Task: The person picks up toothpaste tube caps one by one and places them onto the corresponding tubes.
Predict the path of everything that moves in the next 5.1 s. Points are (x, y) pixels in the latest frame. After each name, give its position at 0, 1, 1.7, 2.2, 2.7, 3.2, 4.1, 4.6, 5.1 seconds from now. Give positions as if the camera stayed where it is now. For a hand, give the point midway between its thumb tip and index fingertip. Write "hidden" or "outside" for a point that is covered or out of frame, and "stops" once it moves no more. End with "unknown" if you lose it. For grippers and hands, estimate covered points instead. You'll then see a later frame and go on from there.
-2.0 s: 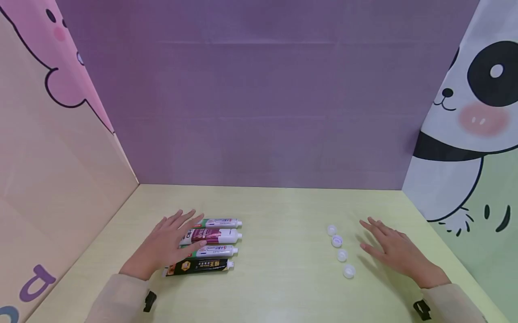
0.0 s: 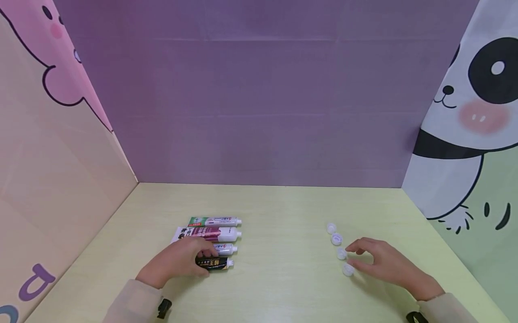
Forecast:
black toothpaste tube: (201, 264) (202, 265) (210, 260) (216, 257) (223, 255) (228, 254) (236, 253) (242, 252) (247, 254)
white tube cap: (348, 269) (348, 269) (348, 269) (348, 268) (345, 267) (336, 261) (319, 255) (312, 254) (308, 253)
left hand: (207, 264) (211, 264) (218, 260) (224, 257) (230, 256) (234, 254) (242, 254) (248, 252) (254, 255)
right hand: (338, 255) (335, 263) (336, 268) (336, 267) (334, 265) (325, 261) (310, 253) (305, 253) (299, 253)

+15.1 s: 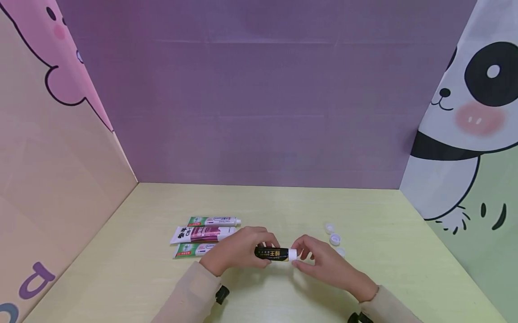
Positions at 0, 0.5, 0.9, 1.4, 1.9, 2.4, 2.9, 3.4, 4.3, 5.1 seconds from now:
black toothpaste tube: (261, 253) (261, 252) (262, 251) (265, 252) (272, 254) (277, 257) (279, 263) (279, 266) stops
white tube cap: (292, 254) (293, 253) (294, 252) (298, 254) (306, 256) (313, 258) (313, 263) (313, 266) stops
left hand: (266, 254) (267, 254) (268, 251) (269, 252) (257, 253) (253, 255) (254, 261) (256, 265) (253, 259) (224, 245)
right hand: (285, 255) (285, 254) (284, 252) (285, 255) (293, 258) (300, 261) (301, 264) (301, 268) (301, 265) (315, 253)

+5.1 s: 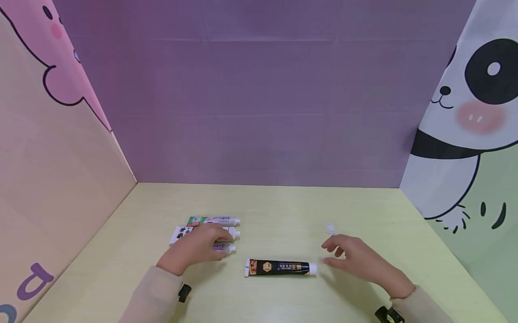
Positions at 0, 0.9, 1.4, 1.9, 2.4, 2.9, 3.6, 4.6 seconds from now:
green and white toothpaste tube: (215, 249) (209, 251) (210, 250) (215, 245) (225, 243) (231, 243) (239, 244) (251, 249)
white tube cap: (340, 251) (340, 251) (340, 251) (340, 252) (340, 252) (339, 251) (330, 250) (311, 248)
left hand: (224, 245) (211, 251) (213, 248) (219, 244) (228, 243) (235, 242) (244, 241) (255, 245)
right hand: (314, 252) (327, 247) (329, 248) (328, 250) (329, 252) (329, 250) (319, 248) (302, 248)

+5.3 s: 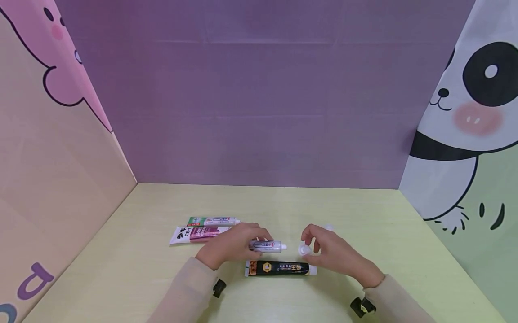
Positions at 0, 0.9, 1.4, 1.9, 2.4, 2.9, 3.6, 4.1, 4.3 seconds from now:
white tube cap: (304, 249) (300, 247) (297, 248) (295, 247) stops
right hand: (295, 249) (291, 248) (288, 248) (286, 249) (285, 246) (288, 245) (287, 238) (283, 243) (283, 245)

